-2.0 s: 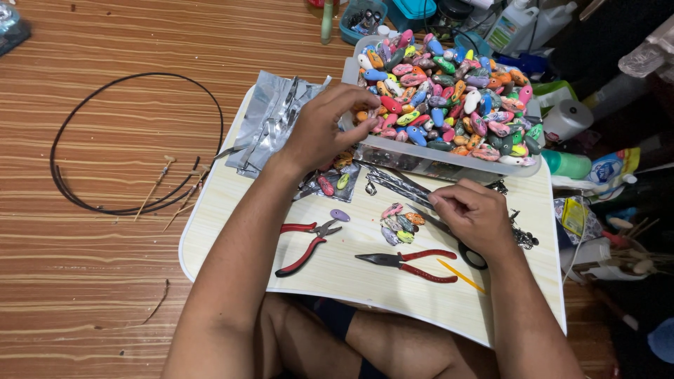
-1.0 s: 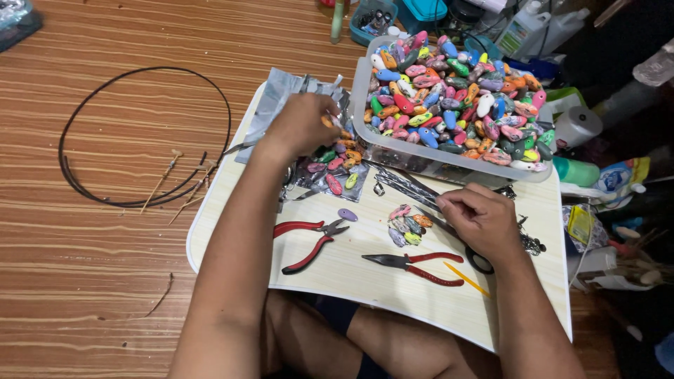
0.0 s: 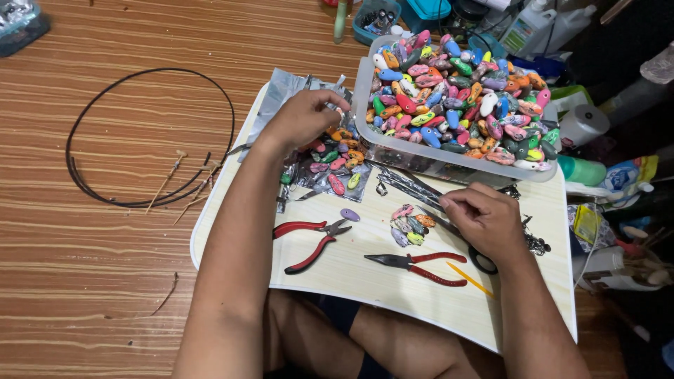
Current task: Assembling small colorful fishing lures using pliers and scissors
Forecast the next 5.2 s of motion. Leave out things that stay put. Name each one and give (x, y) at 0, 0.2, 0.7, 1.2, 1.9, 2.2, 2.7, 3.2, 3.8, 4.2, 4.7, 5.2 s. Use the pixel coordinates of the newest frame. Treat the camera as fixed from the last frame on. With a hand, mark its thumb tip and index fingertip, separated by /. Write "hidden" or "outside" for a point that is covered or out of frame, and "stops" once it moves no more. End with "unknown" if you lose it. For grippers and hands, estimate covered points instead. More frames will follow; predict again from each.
pale marbled lure body: hidden hidden (323, 72) (361, 70) hidden hidden hidden hidden hidden hidden hidden hidden
orange speckled lure body: hidden hidden hidden hidden hidden hidden hidden hidden (402, 102) (370, 80) (392, 104) (392, 104)
left hand: (331, 119)/(344, 111) (334, 120)/(342, 112) (314, 67)/(325, 53) (360, 81)/(360, 53) (389, 112)/(392, 91) (401, 128)/(410, 104) (390, 109)/(393, 77) (390, 113)/(394, 101) (391, 108)/(391, 99) (365, 81)/(361, 71) (370, 105)/(369, 85) (375, 114)/(372, 104)

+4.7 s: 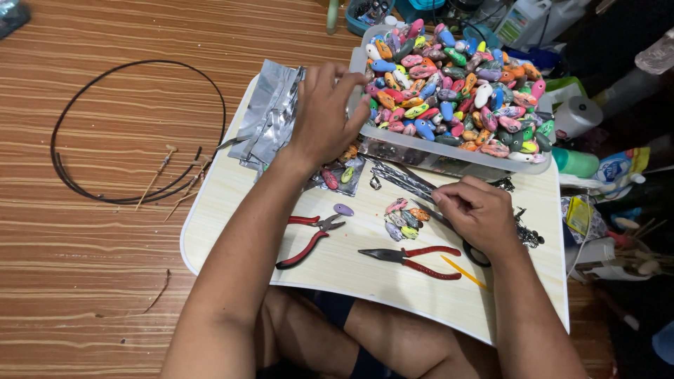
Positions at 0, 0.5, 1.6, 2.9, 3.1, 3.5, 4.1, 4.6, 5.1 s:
green marbled lure body: (372, 103) hidden (372, 79) (348, 201) (351, 207) (361, 226) (371, 246) stops
left hand: (366, 99)/(364, 79) (371, 109)/(368, 98) (363, 81)/(369, 70) (358, 209)/(355, 197) (358, 208)/(353, 191) (361, 100)/(347, 105) (369, 91)/(362, 88) (366, 77)/(366, 69) (417, 124)/(415, 97)

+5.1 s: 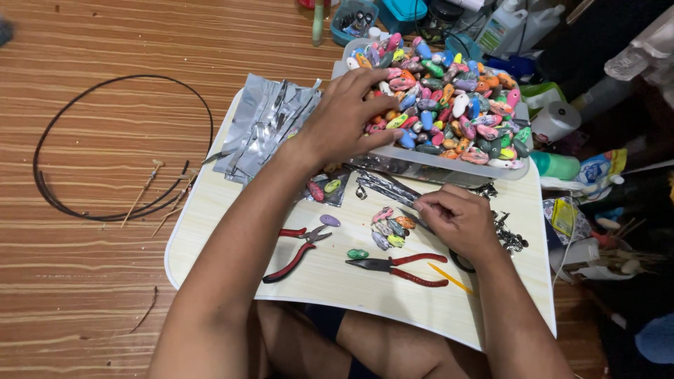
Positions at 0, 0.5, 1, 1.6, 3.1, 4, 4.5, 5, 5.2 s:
purple lure body: hidden hidden hidden hidden hidden (377, 67) (383, 98) (375, 91) hidden
left hand: (398, 134)/(395, 108) (431, 131)/(428, 104) (435, 133)/(416, 120) (415, 130)/(411, 129) (388, 100)/(384, 98) (376, 75)/(386, 64) (416, 103)/(393, 87) (399, 89)/(375, 99) (391, 86)/(394, 89)

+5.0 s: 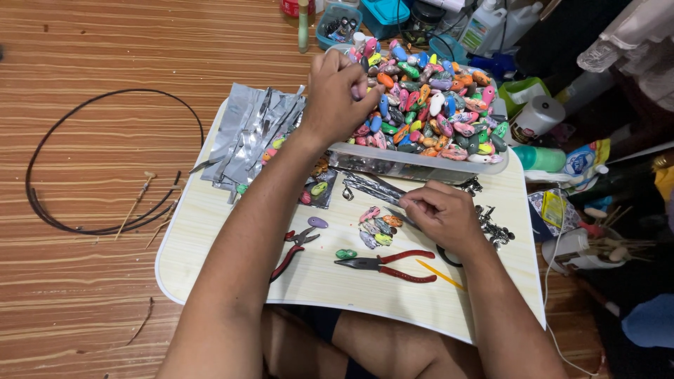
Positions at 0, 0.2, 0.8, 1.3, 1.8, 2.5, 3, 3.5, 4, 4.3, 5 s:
left hand: (380, 89)/(355, 100) (372, 86)/(375, 89) (376, 95)/(394, 86) (377, 90)/(380, 72) (394, 103)/(406, 100) (383, 114)/(392, 98) (400, 104)/(399, 90) (397, 119)/(388, 115) (395, 117)/(404, 95) (394, 106)/(383, 96) (391, 106)/(398, 95)

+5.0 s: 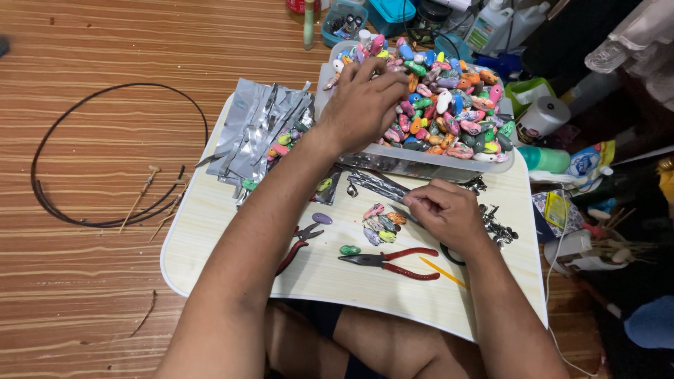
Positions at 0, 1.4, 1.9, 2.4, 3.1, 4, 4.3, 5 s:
pink lure body: hidden hidden hidden hidden (376, 41) (374, 199) (369, 214) (359, 222)
left hand: (396, 104)/(403, 93) (402, 105)/(403, 94) (392, 104)/(411, 79) (403, 92)/(391, 81) (359, 49)/(375, 38) (369, 208)/(375, 194) (365, 222)/(369, 214) (358, 202)/(362, 212)
right hand: (410, 202)/(410, 199) (415, 197)/(413, 194) (415, 197)/(413, 195) (415, 197)/(412, 195) (413, 199)/(412, 195) (417, 187)/(417, 189) (420, 183)/(419, 185) (407, 191)/(406, 187)

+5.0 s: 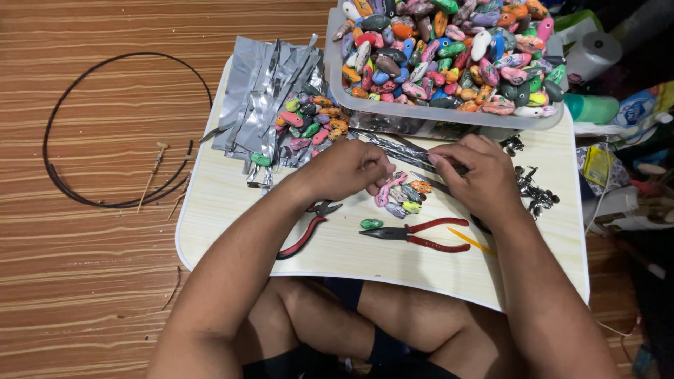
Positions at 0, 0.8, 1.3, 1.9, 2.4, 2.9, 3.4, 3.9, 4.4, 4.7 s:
black-handled scissors: (449, 192) (449, 192) (449, 192) (449, 192) (449, 192) (469, 201) (466, 199) (450, 181) (429, 172) (439, 175)
pink lure body: (382, 196) (397, 180) (406, 179) (407, 168) (388, 116) (375, 108) (375, 98) (365, 97) stops
left hand: (381, 174)/(386, 184) (385, 187)/(392, 177) (404, 183)/(408, 168) (402, 174)/(406, 161) (383, 128)/(376, 109) (379, 119)/(377, 91) (376, 107)/(372, 83) (358, 95)/(363, 72) (353, 91)/(363, 72) (351, 97)/(358, 72)
right hand: (436, 158)/(435, 154) (431, 164)/(428, 158) (413, 181)/(412, 173) (418, 171)/(421, 166) (614, 134)/(607, 139) (492, 207)/(503, 205) (486, 220)/(494, 211) (469, 207)/(480, 193) (455, 202)/(457, 177) (468, 195)/(479, 173)

